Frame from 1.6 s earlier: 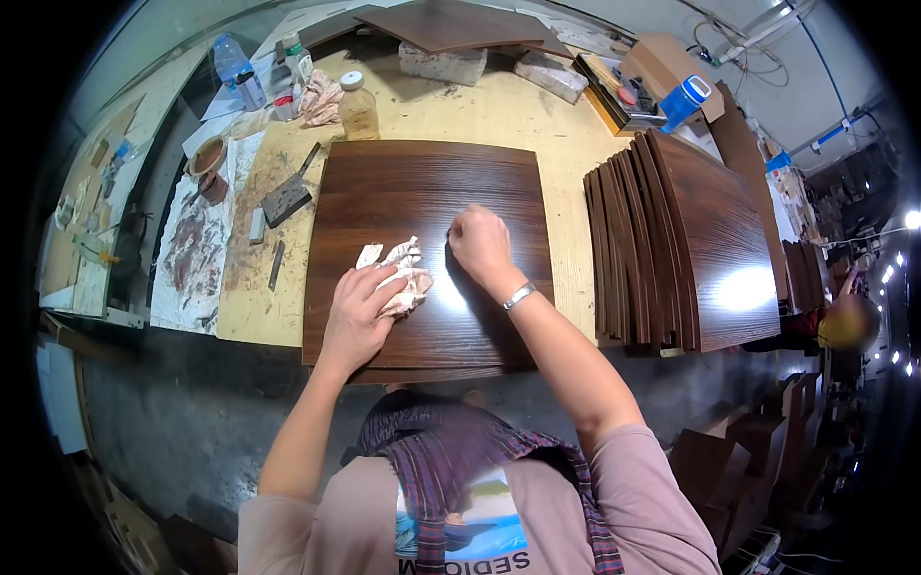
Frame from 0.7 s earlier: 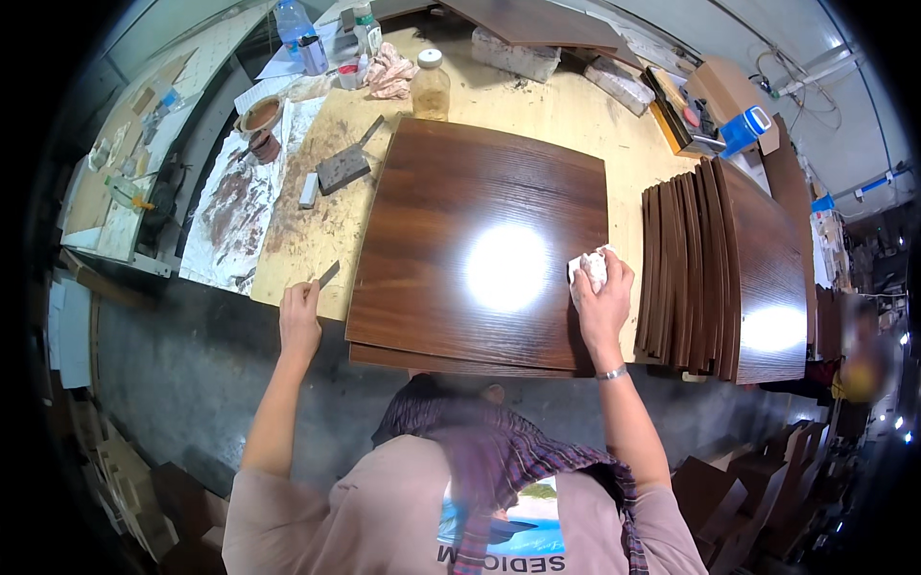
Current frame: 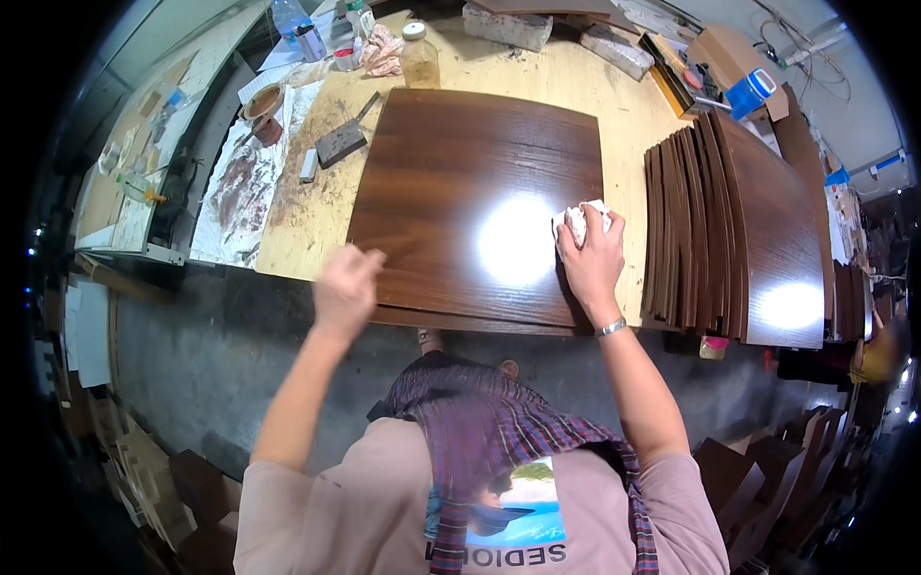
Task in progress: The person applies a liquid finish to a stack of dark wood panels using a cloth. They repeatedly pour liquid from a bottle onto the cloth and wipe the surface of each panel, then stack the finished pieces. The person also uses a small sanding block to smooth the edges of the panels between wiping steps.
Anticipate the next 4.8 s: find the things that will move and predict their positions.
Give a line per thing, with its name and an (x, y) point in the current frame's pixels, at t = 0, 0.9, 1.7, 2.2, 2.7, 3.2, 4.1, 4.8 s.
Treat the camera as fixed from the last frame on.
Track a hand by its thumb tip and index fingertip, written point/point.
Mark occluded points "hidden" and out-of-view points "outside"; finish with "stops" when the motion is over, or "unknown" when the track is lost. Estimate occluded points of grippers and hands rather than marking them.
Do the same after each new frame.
stained white wiping cloth: (580, 223) (584, 226) (584, 230) (586, 232) (588, 234) (588, 238) (587, 239) (595, 244)
thin dark metal blade: hidden (488, 264) (450, 188) (431, 150) hidden hidden hidden (424, 157)
dark glossy wood panel: (479, 204) (479, 204) (479, 204) (479, 204) (477, 220) (477, 220) (481, 217) (472, 225)
left hand: (370, 270)/(382, 257) (448, 282)/(461, 269) (419, 133)/(422, 134) (409, 168)/(411, 164) (443, 216)/(441, 223) (362, 234)/(361, 241) (389, 260)/(389, 257) (399, 160)/(402, 163)
right hand: (563, 229)/(584, 208) (560, 233)/(578, 217) (565, 238)/(580, 224) (570, 236)/(584, 224) (573, 238)/(583, 228) (576, 237)/(586, 228) (575, 239)/(585, 230) (587, 243)/(601, 236)

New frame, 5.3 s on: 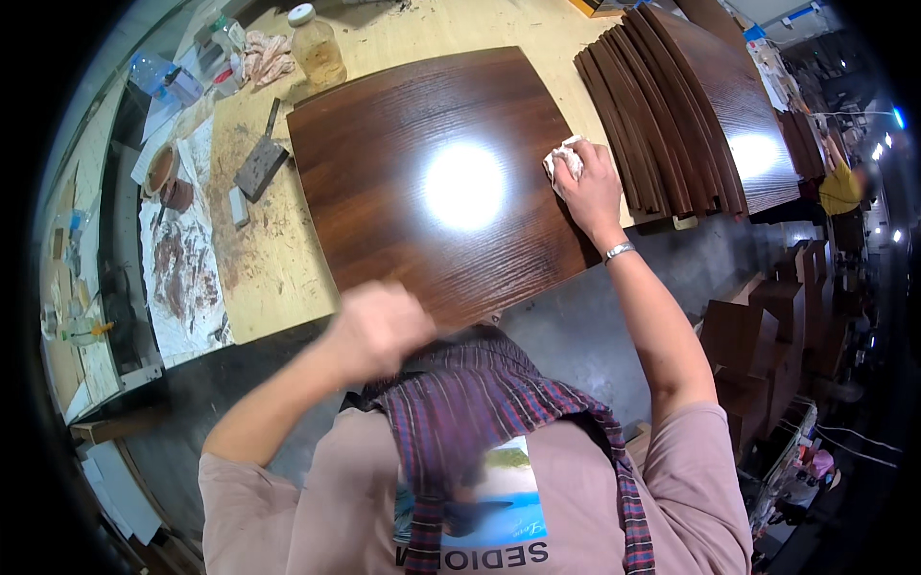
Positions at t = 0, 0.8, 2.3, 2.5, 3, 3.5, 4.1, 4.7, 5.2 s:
stained white wiping cloth: (563, 161) (560, 161) (528, 322) (513, 328) (525, 323) (615, 308) (567, 175) (557, 155) (557, 158)
thin dark metal blade: (384, 202) (418, 314) hidden hidden hidden hidden (280, 257) (276, 268) (276, 268)
small light gray sanding block: (237, 207) (237, 207) (237, 207) (237, 207) (237, 207) (237, 207) (237, 207) (344, 274) (314, 144)
left hand: (411, 330)/(424, 327) (389, 314)/(385, 306) (543, 172)/(553, 174) (507, 113)/(518, 110) (460, 189)/(467, 187) (463, 210)/(467, 210) (258, 253)/(256, 250) (340, 293)/(334, 268) (310, 166)/(306, 145)
right hand: (557, 159)/(569, 149) (554, 157)/(564, 148) (528, 271)/(509, 303) (509, 281)/(494, 311) (525, 286)/(511, 299) (629, 281)/(621, 281) (581, 142)/(578, 143) (548, 158)/(567, 135) (549, 157)/(568, 135)

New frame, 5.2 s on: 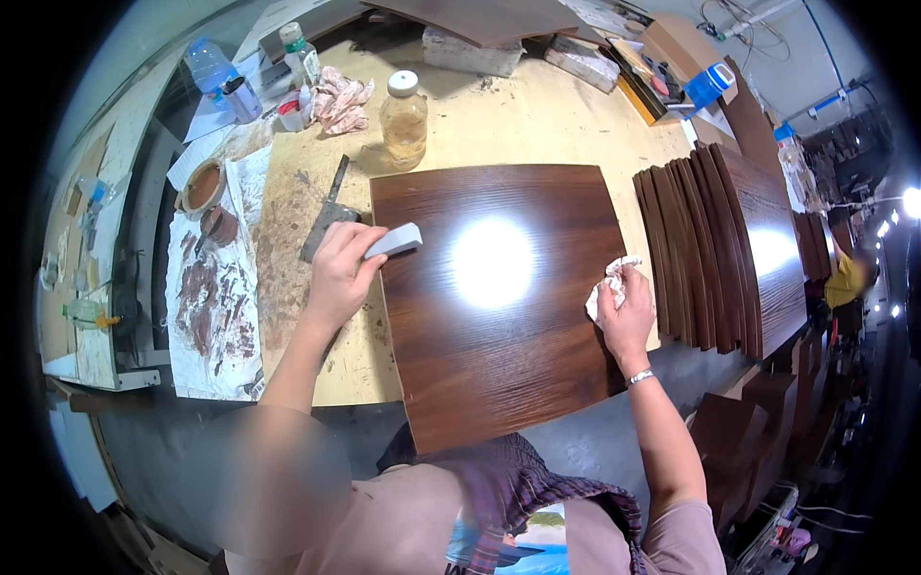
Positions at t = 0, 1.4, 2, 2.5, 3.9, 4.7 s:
stained white wiping cloth: (610, 287) (599, 278) (637, 350) (644, 388) (619, 351) (625, 353)
small light gray sanding block: (396, 240) (435, 446) (471, 438) (621, 382) (540, 143) (579, 212)
dark glossy wood panel: (499, 298) (500, 290) (507, 295) (507, 295) (514, 284) (505, 295)
left hand: (382, 255)/(382, 232) (429, 454)/(415, 445) (461, 435)/(446, 437) (597, 392)/(594, 382) (533, 150)/(513, 146) (551, 223)/(563, 196)
right hand: (604, 286)/(623, 267) (593, 275)/(613, 256) (636, 349)/(638, 326) (641, 390)/(645, 375) (607, 348)/(612, 344) (611, 349)/(615, 345)

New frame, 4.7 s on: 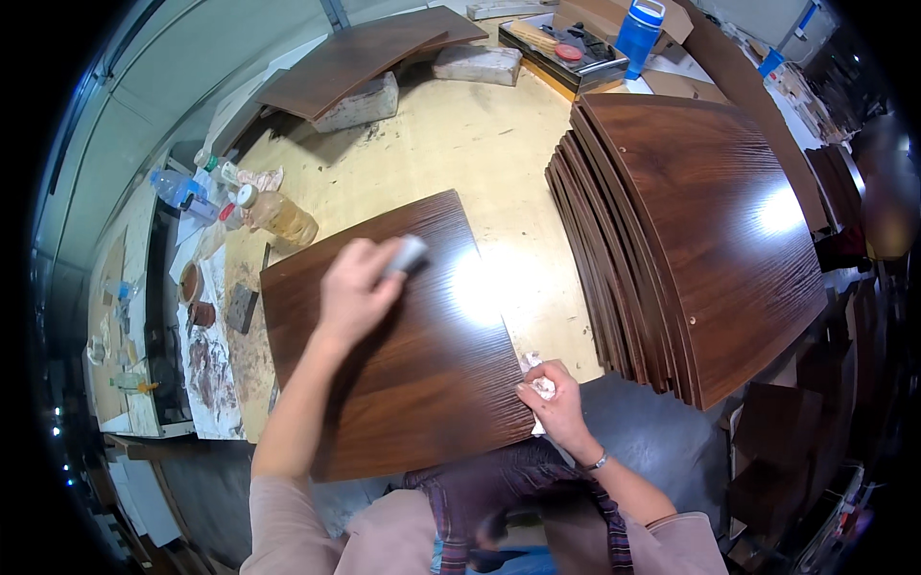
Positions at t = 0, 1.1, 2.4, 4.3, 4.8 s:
stained white wiping cloth: (540, 391) (526, 392) (524, 393) (565, 369) (332, 271)
small light gray sanding block: (404, 257) (433, 178) (432, 191) (245, 392) (245, 386)
left hand: (395, 272)/(399, 241) (422, 181)/(425, 179) (428, 201)/(437, 177) (253, 389)/(238, 374) (350, 284)/(346, 266)
right hand: (517, 389)/(527, 383) (503, 394)/(516, 388) (502, 393)/(517, 388) (551, 361)/(553, 363) (451, 295)/(464, 248)

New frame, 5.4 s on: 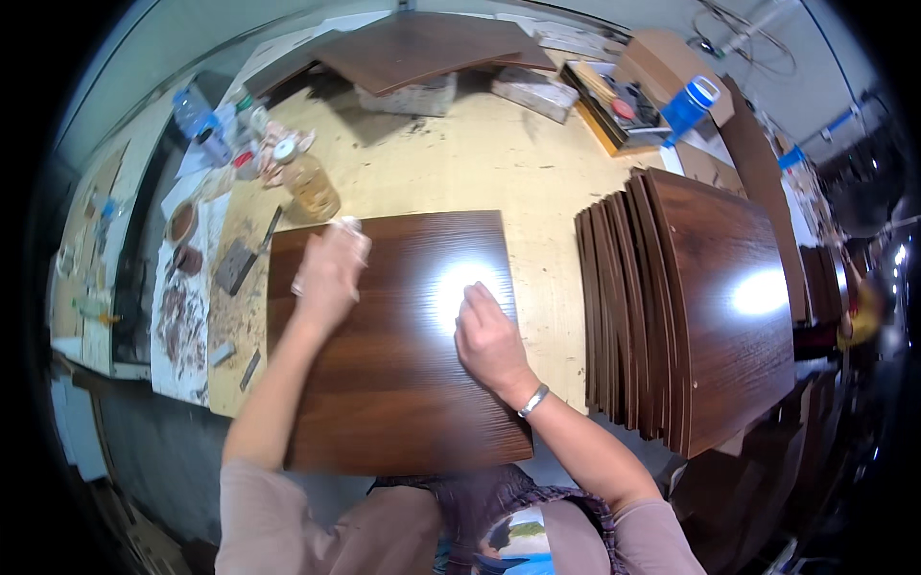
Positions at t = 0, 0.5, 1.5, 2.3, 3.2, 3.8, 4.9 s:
stained white wiping cloth: (338, 241) (489, 237) (282, 228) (333, 418) (310, 459) (387, 415) (432, 326)
small light gray sanding block: (222, 354) (222, 354) (222, 354) (222, 354) (222, 354) (213, 363) (363, 471)
left hand: (359, 254)/(360, 236) (501, 254)/(513, 241) (282, 246)/(287, 232) (356, 438)/(362, 423) (328, 464)/(330, 445) (238, 381)/(230, 365) (378, 481)/(361, 475)
right hand: (463, 318)/(467, 306) (461, 331)/(464, 327) (464, 321)/(468, 319) (465, 307)/(467, 301) (451, 298)/(457, 260) (397, 407)/(386, 358) (435, 354)/(428, 310)

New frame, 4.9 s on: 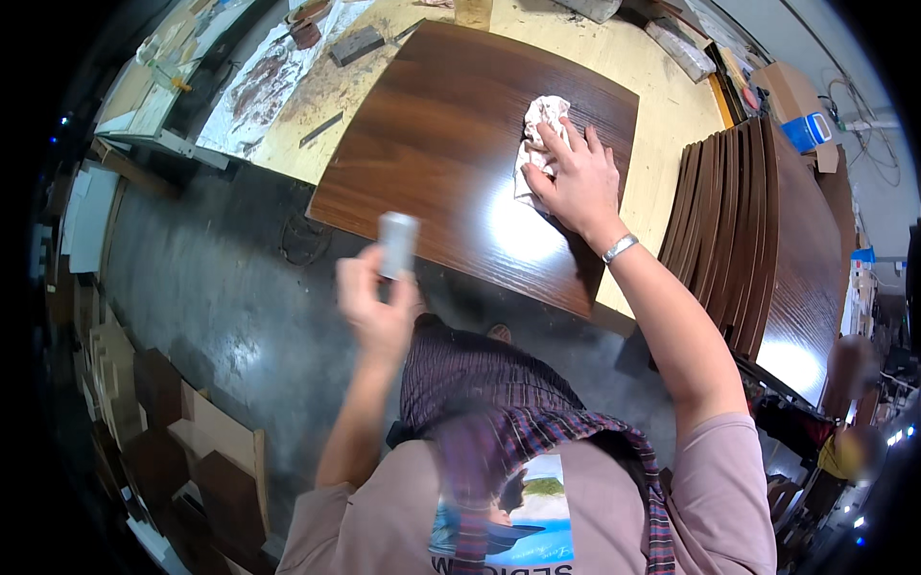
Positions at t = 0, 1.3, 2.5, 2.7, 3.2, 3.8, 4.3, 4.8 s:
stained white wiping cloth: (541, 141) (532, 139) (533, 140) (538, 136) (532, 153) (263, 181) (361, 171) (345, 170)
small light gray sanding block: (396, 244) (383, 256) (294, 237) (261, 182) (264, 112) (260, 122) stops
left hand: (400, 272)/(388, 253) (384, 283)/(372, 253) (302, 262)/(284, 235) (263, 202)/(252, 187) (274, 118)/(262, 101) (274, 186)/(281, 170) (353, 197)/(362, 184) (337, 189)/(343, 180)
right hand: (530, 169)/(543, 126) (523, 161)/(537, 124) (525, 166)/(537, 128) (532, 169)/(543, 129) (544, 142)/(562, 126) (482, 110)/(499, 81) stops

